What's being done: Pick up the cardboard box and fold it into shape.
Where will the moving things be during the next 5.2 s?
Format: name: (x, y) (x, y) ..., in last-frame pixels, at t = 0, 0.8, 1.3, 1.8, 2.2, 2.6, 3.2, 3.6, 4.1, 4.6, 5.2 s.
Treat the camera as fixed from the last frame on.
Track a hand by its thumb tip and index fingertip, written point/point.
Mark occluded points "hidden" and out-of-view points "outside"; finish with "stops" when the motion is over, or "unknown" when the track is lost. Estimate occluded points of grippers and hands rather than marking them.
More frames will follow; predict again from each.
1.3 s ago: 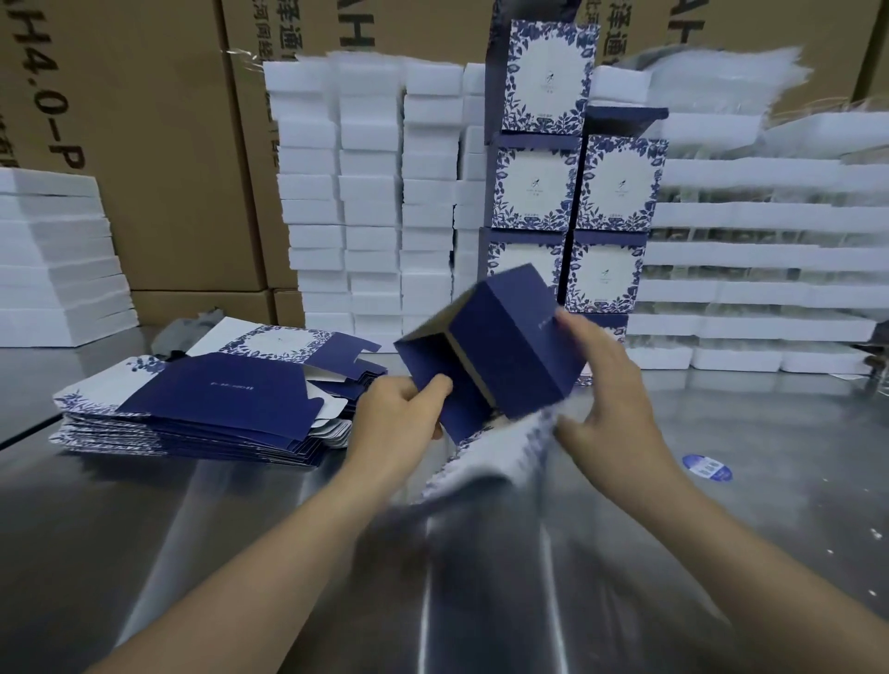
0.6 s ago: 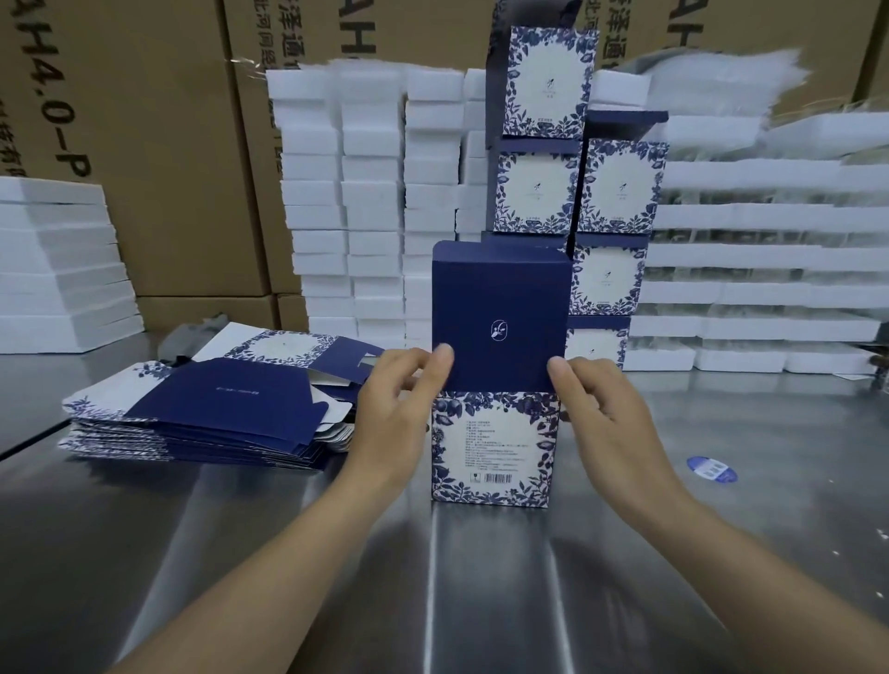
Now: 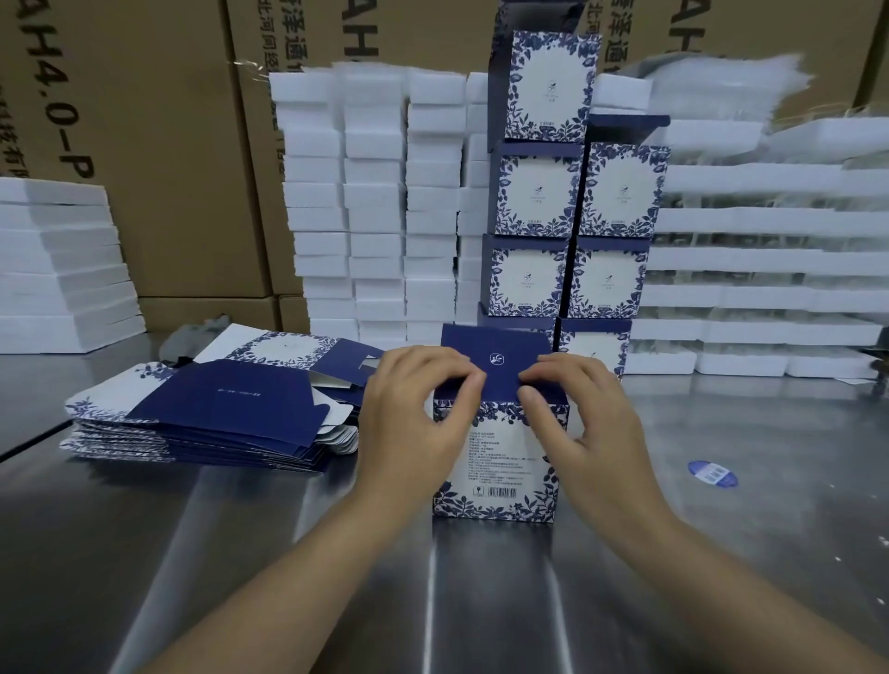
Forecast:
navy and white floral cardboard box: (496, 442) (501, 430) (499, 420) (501, 390) (497, 403) (503, 402) (506, 398) (499, 401) (473, 404) (464, 398) (511, 412)
left hand: (475, 375)/(479, 377) (479, 392)/(479, 378) (467, 389)/(464, 371) (467, 389)/(464, 358) (482, 408)/(479, 366) (488, 408)/(491, 402) (474, 409)/(475, 387) (467, 396)/(451, 353) (437, 389)/(438, 346) (426, 365)/(426, 323) (491, 377)/(501, 356)
right hand: (528, 390)/(519, 382) (534, 396)/(526, 386) (544, 392)/(534, 382) (539, 390)/(551, 392) (522, 418)/(525, 378) (523, 412)/(519, 406) (534, 416)/(538, 378) (533, 419)/(548, 364) (530, 418)/(523, 382) (518, 436)/(505, 408) (489, 435)/(532, 346)

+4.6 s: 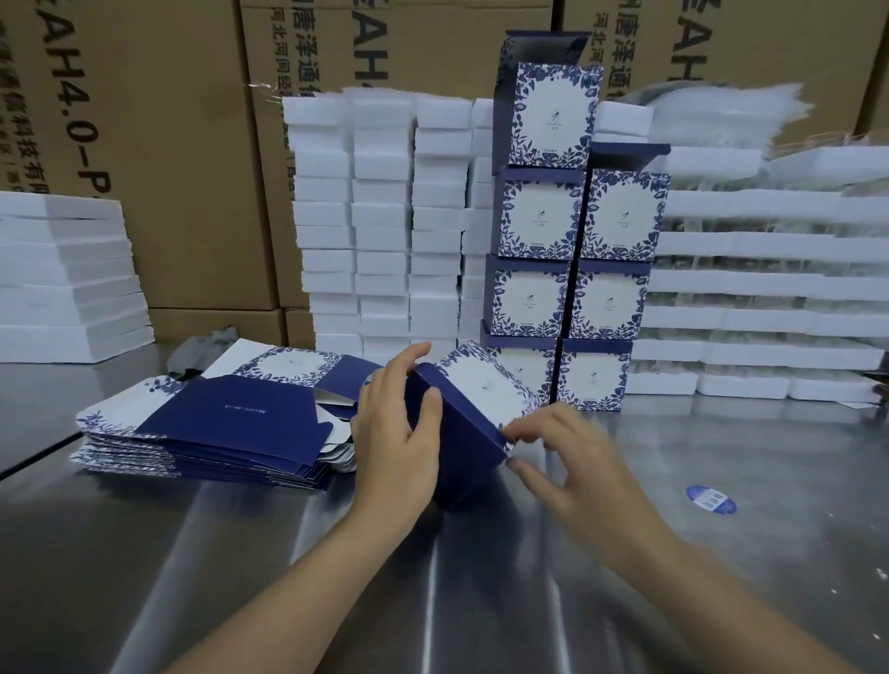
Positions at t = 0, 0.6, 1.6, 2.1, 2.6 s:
navy and white floral cardboard box: (464, 421) (509, 438) (662, 249) (659, 88) (636, 107)
left hand: (428, 387)/(428, 346) (491, 402)/(500, 381) (479, 419)/(479, 355) unknown
right hand: (516, 459)/(504, 431) (488, 460)/(531, 372) (603, 316)/(752, 244) (622, 85)/(721, 17) (648, 140)/(676, 77)

